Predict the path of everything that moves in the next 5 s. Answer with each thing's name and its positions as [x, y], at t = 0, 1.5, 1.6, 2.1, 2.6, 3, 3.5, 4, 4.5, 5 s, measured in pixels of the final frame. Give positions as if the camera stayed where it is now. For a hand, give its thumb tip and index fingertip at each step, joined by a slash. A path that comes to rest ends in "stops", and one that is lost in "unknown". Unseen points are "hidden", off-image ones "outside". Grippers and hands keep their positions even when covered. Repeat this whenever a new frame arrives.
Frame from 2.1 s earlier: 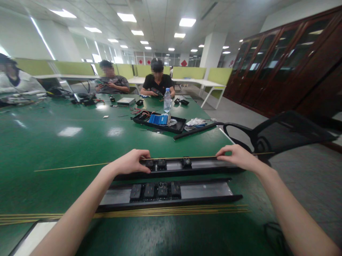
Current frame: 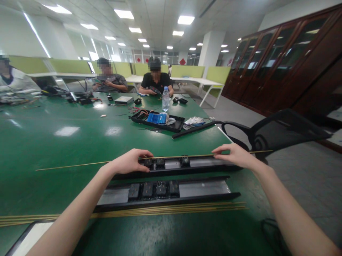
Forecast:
right hand: [216, 156]/[213, 154] [222, 156]/[219, 157] [222, 156]/[220, 156] [227, 155]/[225, 156] [230, 155]/[229, 155] [233, 154]/[230, 153] [211, 151]/[206, 147] [195, 158]/[187, 157] [195, 160]/[184, 156] [195, 159]/[184, 156]

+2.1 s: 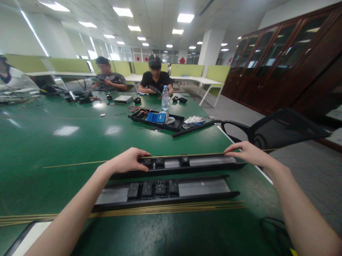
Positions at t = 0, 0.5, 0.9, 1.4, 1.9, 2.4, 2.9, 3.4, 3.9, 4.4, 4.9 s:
right hand: [226, 154]/[225, 155] [230, 154]/[228, 154] [233, 153]/[230, 151] [211, 150]/[205, 146] [194, 157]/[186, 156] [195, 159]/[183, 155] [195, 158]/[183, 155] [195, 156]/[186, 156] [193, 156]/[188, 156] stops

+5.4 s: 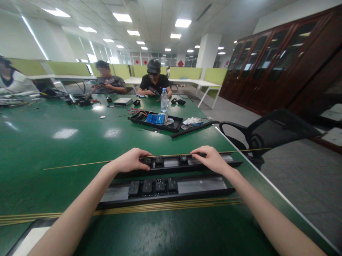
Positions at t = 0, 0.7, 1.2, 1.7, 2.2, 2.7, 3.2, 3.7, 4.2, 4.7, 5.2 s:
right hand: [194, 154]/[191, 155] [196, 154]/[194, 156] [198, 154]/[196, 156] [200, 154]/[198, 155] [203, 155]/[201, 155] [206, 154]/[205, 156] [211, 154]/[209, 156] [216, 154]/[215, 155] [219, 153]/[218, 154] [220, 153]/[219, 154] [222, 153]/[221, 154]

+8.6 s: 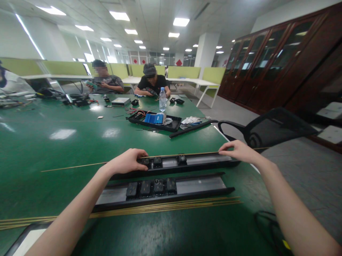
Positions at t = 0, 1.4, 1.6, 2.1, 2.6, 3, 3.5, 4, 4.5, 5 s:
right hand: [220, 153]/[220, 154] [223, 152]/[222, 152] [223, 152]/[221, 152] [218, 151]/[215, 148] [187, 155]/[180, 155] [188, 155]/[180, 155] [188, 156]/[180, 154] [187, 155]/[181, 155] [188, 155]/[183, 156] [188, 155]/[184, 156]

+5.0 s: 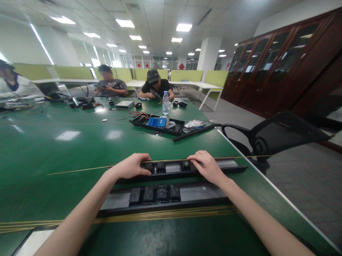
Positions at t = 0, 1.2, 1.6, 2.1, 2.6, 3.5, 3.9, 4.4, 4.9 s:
right hand: [193, 160]/[188, 161] [201, 160]/[198, 161] [203, 159]/[201, 161] [208, 159]/[206, 160] [215, 160]/[213, 161] [222, 159]/[221, 160] [227, 151]/[223, 150] [203, 157]/[196, 152] [193, 162]/[185, 159]

